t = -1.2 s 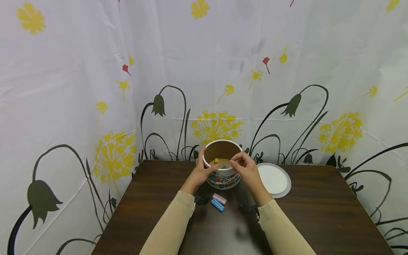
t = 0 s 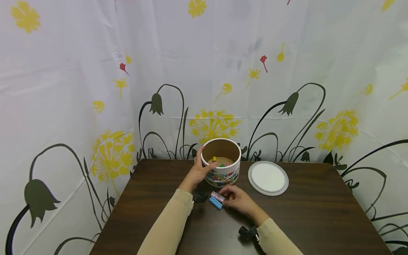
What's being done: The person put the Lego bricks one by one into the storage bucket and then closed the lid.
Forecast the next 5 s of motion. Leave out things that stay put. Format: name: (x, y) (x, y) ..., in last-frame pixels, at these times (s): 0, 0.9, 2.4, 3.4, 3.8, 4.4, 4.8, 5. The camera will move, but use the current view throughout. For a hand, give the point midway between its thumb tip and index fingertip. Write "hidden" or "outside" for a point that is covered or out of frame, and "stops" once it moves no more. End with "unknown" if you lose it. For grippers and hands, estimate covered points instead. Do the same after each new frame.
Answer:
pink Lego brick: (218, 196) (221, 197) (215, 150) hidden hidden hidden hidden hidden
right hand: (213, 198) (215, 199) (209, 142) (210, 143) (213, 142) (224, 149) (220, 173) (212, 190)

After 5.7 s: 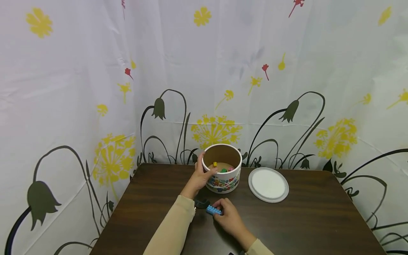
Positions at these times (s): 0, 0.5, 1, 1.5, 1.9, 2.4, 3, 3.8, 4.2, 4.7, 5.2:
blue Lego brick: (214, 210) (216, 206) (233, 169) (226, 157) (221, 148) (225, 162) hidden hidden hidden hidden hidden
left hand: (203, 159) (203, 159) (203, 159) (203, 159) (203, 158) (203, 159) (203, 159) (241, 185) (248, 191) (247, 191) (245, 192)
right hand: (206, 209) (209, 204) (226, 169) unknown

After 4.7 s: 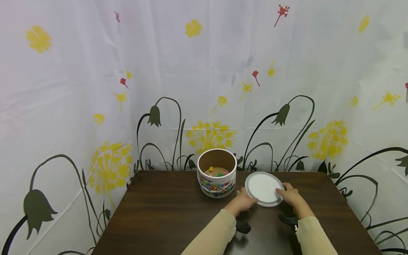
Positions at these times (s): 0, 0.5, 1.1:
round white bucket lid: (265, 189) (268, 193) (267, 167)
left hand: (243, 194) (241, 195) (241, 177)
right hand: (271, 186) (277, 191) (279, 167)

